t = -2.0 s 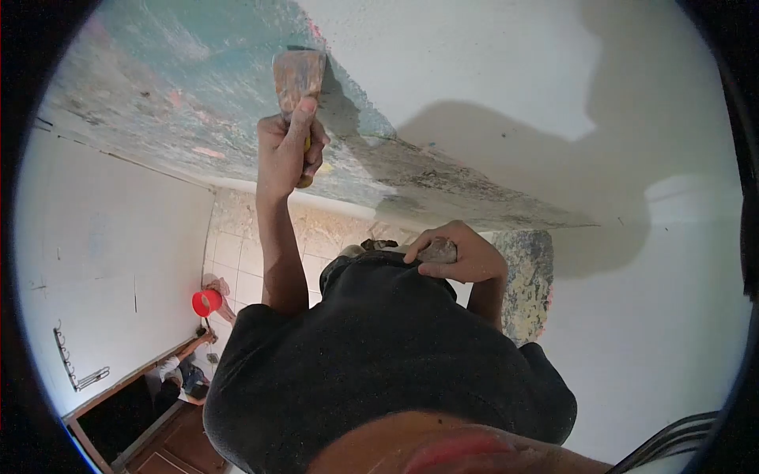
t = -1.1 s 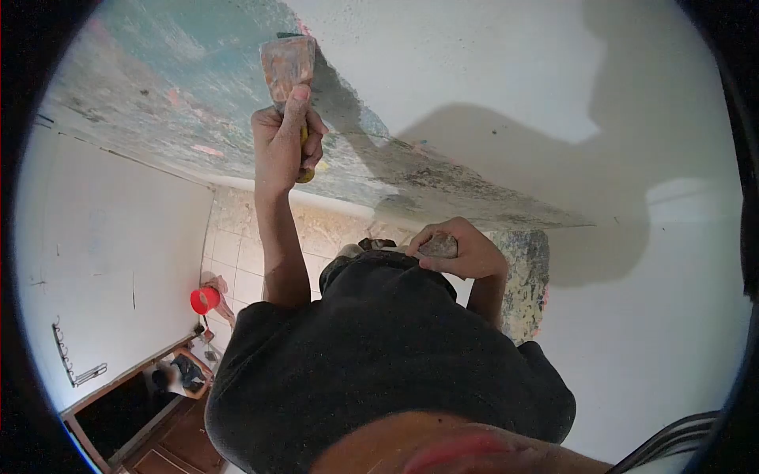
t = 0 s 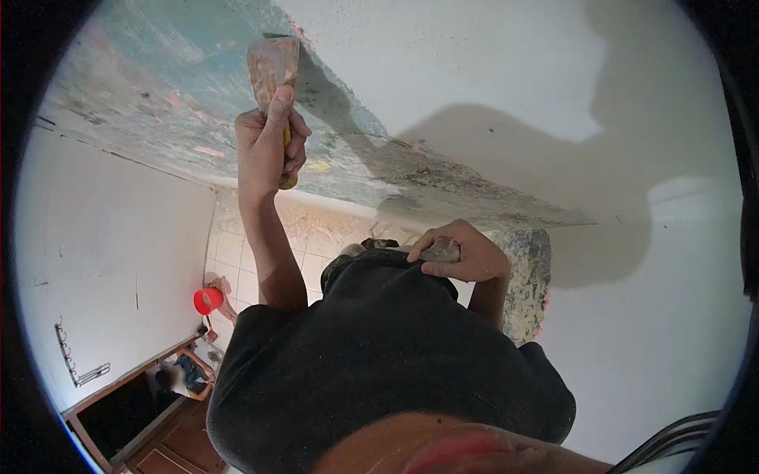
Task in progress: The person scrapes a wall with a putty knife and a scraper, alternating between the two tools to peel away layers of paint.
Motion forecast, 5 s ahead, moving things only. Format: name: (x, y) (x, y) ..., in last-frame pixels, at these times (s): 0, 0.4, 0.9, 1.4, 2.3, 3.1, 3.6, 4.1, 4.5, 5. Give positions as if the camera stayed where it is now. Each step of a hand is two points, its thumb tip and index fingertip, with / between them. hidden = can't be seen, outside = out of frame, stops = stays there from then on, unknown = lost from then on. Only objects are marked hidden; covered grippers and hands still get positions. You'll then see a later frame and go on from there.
yellow-handled putty knife: (275, 91) (272, 84) (284, 91) (287, 88) (284, 88) (274, 78) (266, 71) (255, 66) (249, 64) (248, 63)
left hand: (284, 86)/(299, 132) (278, 78)/(296, 128) (290, 86)/(308, 133) (292, 84)/(314, 128) (292, 84)/(313, 130) (281, 73)/(303, 121) (272, 66)/(298, 114) (258, 57)/(291, 108) (252, 52)/(287, 105) (249, 50)/(282, 106)

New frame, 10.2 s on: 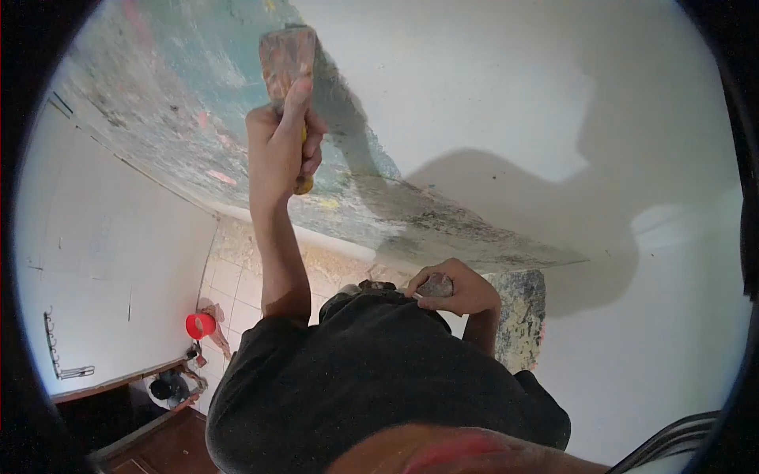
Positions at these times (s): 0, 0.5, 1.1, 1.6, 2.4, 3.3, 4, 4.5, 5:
yellow-handled putty knife: (291, 89) (299, 98) (317, 114) (323, 125) (309, 103) (409, 211) (464, 246) (482, 252) (422, 223)
flat gray-brown scraper piece: (435, 286) (435, 283) (441, 278) (434, 282) (433, 283) (419, 258) (405, 258) (397, 272) (359, 253)
left hand: (304, 78)/(317, 132) (304, 86)/(322, 134) (325, 110)/(340, 156) (327, 119)/(347, 160) (319, 94)/(339, 141) (406, 211)/(428, 217) (414, 268)/(427, 250) (388, 267)/(396, 260) (369, 249)/(357, 245)
right hand: (422, 305)/(411, 294) (423, 303)/(412, 291) (428, 296)/(417, 286) (422, 302)/(411, 293) (419, 302)/(409, 291) (400, 271)/(406, 256) (421, 264)/(424, 253) (438, 250)/(440, 240) (408, 244)/(407, 247)

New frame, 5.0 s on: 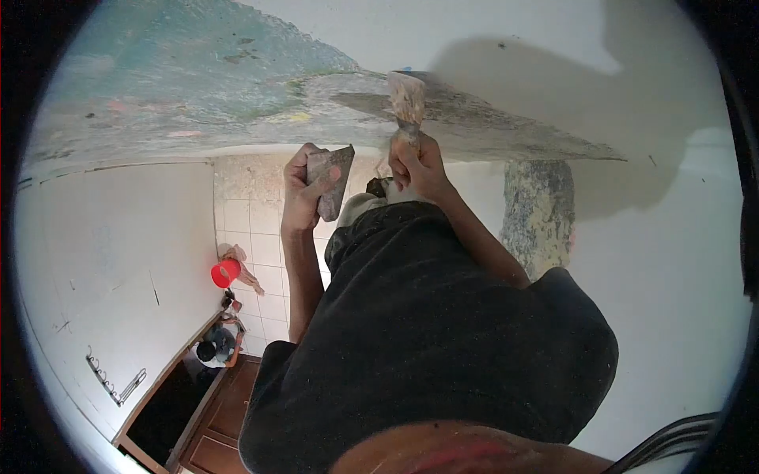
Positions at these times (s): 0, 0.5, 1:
right hand: (393, 149)/(394, 153) (388, 144)/(390, 151) (374, 142)/(381, 160)

